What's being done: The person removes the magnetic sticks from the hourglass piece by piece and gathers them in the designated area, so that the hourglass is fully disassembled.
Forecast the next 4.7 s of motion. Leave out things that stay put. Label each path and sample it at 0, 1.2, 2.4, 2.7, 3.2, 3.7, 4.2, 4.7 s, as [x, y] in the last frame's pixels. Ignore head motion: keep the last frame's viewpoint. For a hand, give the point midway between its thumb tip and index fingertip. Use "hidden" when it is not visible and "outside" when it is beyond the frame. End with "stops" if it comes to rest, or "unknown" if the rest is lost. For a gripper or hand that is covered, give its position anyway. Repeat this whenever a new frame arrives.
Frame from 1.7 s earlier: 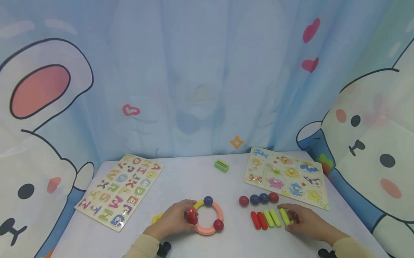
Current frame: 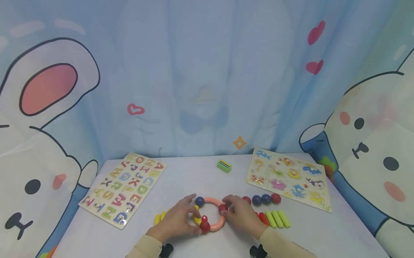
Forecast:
red straight stick: [204, 222] [217, 214] [289, 217] stops
red magnetic ball: [204, 229] [208, 227] [207, 227] [207, 227] [208, 227] [208, 228] [209, 225] [225, 199]
right hand: [232, 205] [226, 206] [295, 214] [295, 210] [220, 223] [217, 226] [219, 225] [233, 196]

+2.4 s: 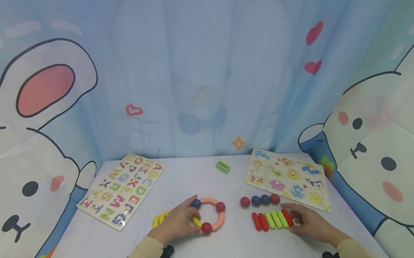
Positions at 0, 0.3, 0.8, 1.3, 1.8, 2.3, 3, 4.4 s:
red magnetic ball: [206, 228] [206, 228] [207, 228] [207, 229] [208, 226] [224, 200] [239, 186] [242, 191]
right hand: [294, 215] [294, 210] [219, 223] [216, 227] [218, 225] [232, 197] [246, 185] [249, 185]

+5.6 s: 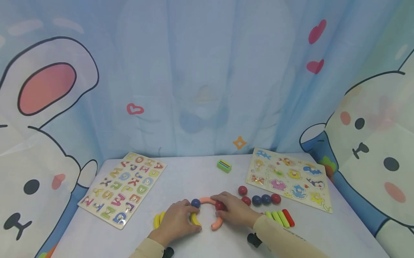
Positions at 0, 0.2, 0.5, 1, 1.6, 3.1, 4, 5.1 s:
red magnetic ball: [220, 206] [220, 206] [220, 206] [220, 205] [217, 203] [199, 204] stops
dark blue magnetic ball: [195, 204] [195, 204] [196, 202] [195, 204] [195, 213] [207, 230] [242, 194] [252, 189]
yellow curved stick: [194, 219] [194, 219] [189, 219] [171, 221] hidden hidden hidden hidden
peach curved stick: [217, 224] [217, 224] [217, 224] [218, 223] [223, 218] [213, 205] stops
peach curved stick: [208, 200] [207, 200] [207, 199] [208, 200] [205, 202] [197, 222] stops
left hand: [213, 218] [213, 217] [206, 216] [190, 220] [209, 211] [213, 222] stops
right hand: [224, 203] [224, 204] [224, 204] [224, 204] [231, 201] [215, 228] [246, 195] [259, 187]

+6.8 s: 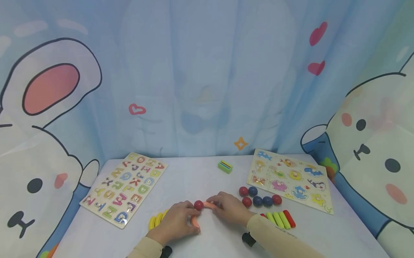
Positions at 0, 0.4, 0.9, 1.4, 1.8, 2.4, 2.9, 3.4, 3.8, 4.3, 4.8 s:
red magnetic ball: [199, 205] [198, 206] [198, 206] [198, 206] [199, 206] [197, 209] [200, 220] [207, 223] stops
peach curved stick: [210, 205] [210, 206] [210, 206] [210, 206] [210, 206] [209, 206] [206, 206] [198, 212] [198, 213] [196, 216] [183, 219]
peach curved stick: [195, 221] [194, 222] [193, 222] [194, 223] [182, 221] hidden hidden hidden hidden hidden hidden
left hand: [213, 219] [212, 220] [212, 220] [211, 220] [199, 218] [205, 211] [211, 211] [214, 218] [215, 218] [212, 217] [200, 216]

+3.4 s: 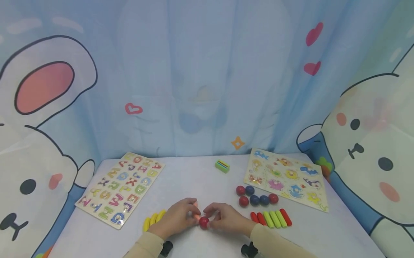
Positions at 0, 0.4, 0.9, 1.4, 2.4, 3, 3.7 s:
red magnetic ball: [204, 222] [205, 222] [207, 223] [207, 222] [276, 194] [286, 201] [284, 200]
peach curved stick: [196, 212] [196, 212] [194, 215] [180, 219] stops
left hand: [211, 217] [212, 217] [210, 217] [197, 215] stops
right hand: [217, 216] [215, 220] [216, 221] [215, 221] [280, 192] [290, 198] [290, 196]

